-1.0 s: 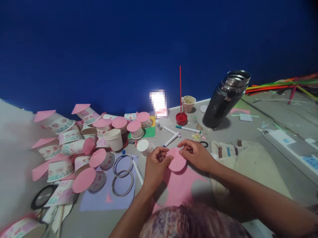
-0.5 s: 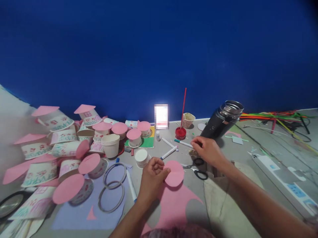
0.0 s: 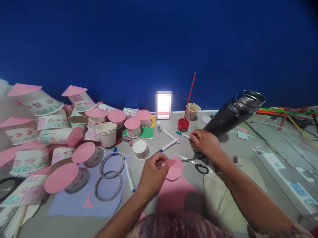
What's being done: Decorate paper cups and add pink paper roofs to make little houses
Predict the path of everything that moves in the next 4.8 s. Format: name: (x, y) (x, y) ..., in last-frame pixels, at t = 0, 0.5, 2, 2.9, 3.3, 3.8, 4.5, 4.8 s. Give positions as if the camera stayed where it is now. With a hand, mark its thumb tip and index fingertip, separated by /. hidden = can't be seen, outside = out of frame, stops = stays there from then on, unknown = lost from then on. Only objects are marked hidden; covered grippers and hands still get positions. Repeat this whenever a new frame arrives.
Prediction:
pink paper circle: (173, 168) (174, 171) (137, 166) hidden hidden (163, 175) (167, 175) (155, 167)
white and blue glue stick: (159, 126) (159, 126) (160, 136) (158, 154) (157, 155) (171, 139) (169, 142) (166, 152)
left hand: (170, 165)/(168, 164) (171, 168)/(172, 168) (133, 162)/(132, 163) (162, 151)/(160, 149) (160, 152)/(160, 148) (156, 171)/(155, 167) (163, 175)/(163, 179) (150, 166)/(147, 174)
right hand: (192, 135)/(191, 137) (228, 148)/(228, 153) (154, 137)/(157, 138) (158, 170)/(164, 165) (161, 164)/(167, 174) (170, 140)/(171, 147) (166, 147)/(168, 145) (166, 154)/(165, 156)

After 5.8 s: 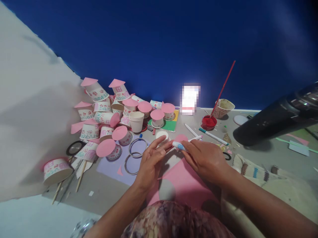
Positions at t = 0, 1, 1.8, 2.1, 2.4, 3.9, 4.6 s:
pink paper circle: (179, 147) (176, 149) (176, 152) (177, 153) (177, 153) (176, 160) (174, 154)
white and blue glue stick: (181, 147) (182, 143) (183, 147) (185, 148) (184, 147) (194, 138) (188, 135)
left hand: (166, 150)/(166, 137) (161, 144)/(164, 132) (166, 153)/(163, 135) (175, 156)/(164, 140) (176, 153)/(164, 140) (179, 160)/(176, 146) (176, 152)/(168, 143)
right hand: (183, 151)/(181, 146) (183, 148)/(179, 142) (181, 150)/(181, 146) (182, 149)/(182, 148) (182, 149)/(184, 148) (193, 140)/(189, 139) (188, 137)/(185, 139)

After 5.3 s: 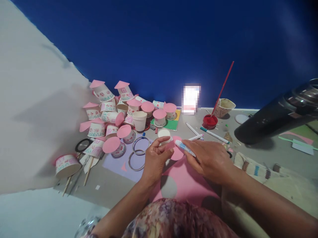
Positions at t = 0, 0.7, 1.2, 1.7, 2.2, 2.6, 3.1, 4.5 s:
pink paper circle: (175, 149) (178, 149) (177, 148) (178, 148) (180, 151) (180, 152) (182, 157) (185, 160)
white and blue glue stick: (185, 148) (189, 143) (198, 128) (195, 136) (194, 139) (193, 142) (194, 145) (196, 142)
left hand: (176, 148)/(169, 138) (178, 150)/(171, 140) (178, 151)/(171, 144) (177, 149)/(170, 148) (178, 150)/(171, 143) (177, 149)/(178, 152) (179, 152)/(178, 142) (183, 151)/(179, 158)
right hand: (187, 150)/(181, 143) (190, 145)/(185, 137) (193, 132)/(195, 130) (184, 141)/(186, 140) (183, 145)/(187, 148) (184, 147)/(188, 151) (185, 150)/(191, 154) (188, 149)/(191, 152)

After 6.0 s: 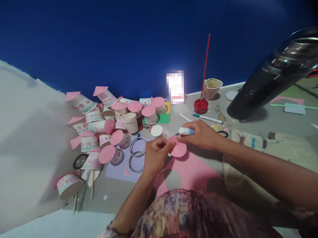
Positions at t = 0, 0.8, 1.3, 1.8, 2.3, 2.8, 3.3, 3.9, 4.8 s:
pink paper circle: (177, 147) (176, 144) (176, 146) (174, 143) (176, 153) (172, 146) (170, 143) (169, 138) (172, 140)
white and blue glue stick: (187, 132) (188, 128) (186, 134) (186, 132) (182, 135) (177, 142) (177, 138) (176, 137) (176, 135)
left hand: (176, 141)/(172, 149) (169, 140)/(170, 151) (172, 143)/(172, 152) (171, 140)/(172, 147) (163, 132)/(179, 135) (154, 134)/(168, 130) (165, 155)/(164, 128) (169, 155)/(162, 129) (172, 157)/(162, 128)
right hand: (179, 138)/(188, 140) (178, 135)/(190, 137) (182, 140)/(188, 142) (177, 138)/(183, 138) (177, 142)/(177, 138) (175, 144)/(174, 139) (173, 140)/(174, 135) (173, 140)/(173, 134) (174, 137)/(174, 134)

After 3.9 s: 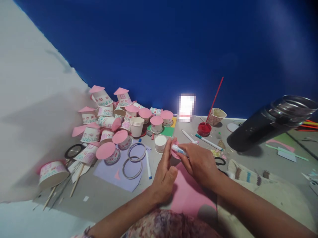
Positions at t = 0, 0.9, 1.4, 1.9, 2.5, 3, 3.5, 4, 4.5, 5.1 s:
pink paper circle: (175, 149) (177, 152) (175, 152) (175, 151) (175, 149) (176, 148) (177, 150) (173, 155) (176, 156) (171, 155)
white and blue glue stick: (180, 151) (180, 148) (178, 149) (176, 149) (178, 147) (177, 147) (181, 146) (177, 150) (182, 151) (190, 137)
left hand: (173, 165)/(169, 139) (176, 168)/(170, 139) (171, 159)/(174, 142) unknown
right hand: (177, 152)/(177, 148) (179, 150)/(178, 147) (179, 152)/(177, 148) (181, 152)/(176, 150) (182, 151)/(177, 149) (183, 150)/(177, 148) (181, 148)/(179, 145) (178, 155)/(176, 150) (179, 151)/(177, 147) (190, 137)/(183, 139)

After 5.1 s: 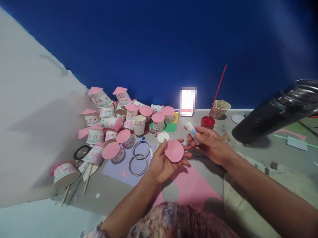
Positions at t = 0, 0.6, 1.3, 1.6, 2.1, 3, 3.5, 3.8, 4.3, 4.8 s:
pink paper circle: (174, 151) (137, 145) (165, 135) (152, 144) (166, 170) (166, 170) hidden hidden hidden hidden
white and blue glue stick: (192, 133) (201, 123) (200, 126) (199, 125) (200, 125) (192, 139) (189, 149) (189, 148) (198, 142) (192, 149)
small white paper cup: (163, 139) (163, 139) (163, 139) (163, 139) (163, 139) (167, 141) (173, 145) (176, 149) (176, 146) (178, 152)
left hand: (169, 138)/(184, 140) (131, 132)/(145, 135) (170, 138)/(167, 128) (159, 144)/(159, 133) (161, 155)/(160, 149) (170, 147)/(169, 135) (176, 152)/(174, 139) (176, 157)/(180, 144) (176, 152)/(176, 140) (179, 160)/(181, 147)
right hand: (192, 133)/(186, 134) (198, 126)/(198, 123) (197, 129)/(201, 121) (199, 127)/(202, 121) (195, 129)/(196, 125) (189, 141)/(189, 136) (184, 151)/(185, 147) (184, 149)/(186, 147) (191, 143)/(194, 145) (184, 151)/(186, 149)

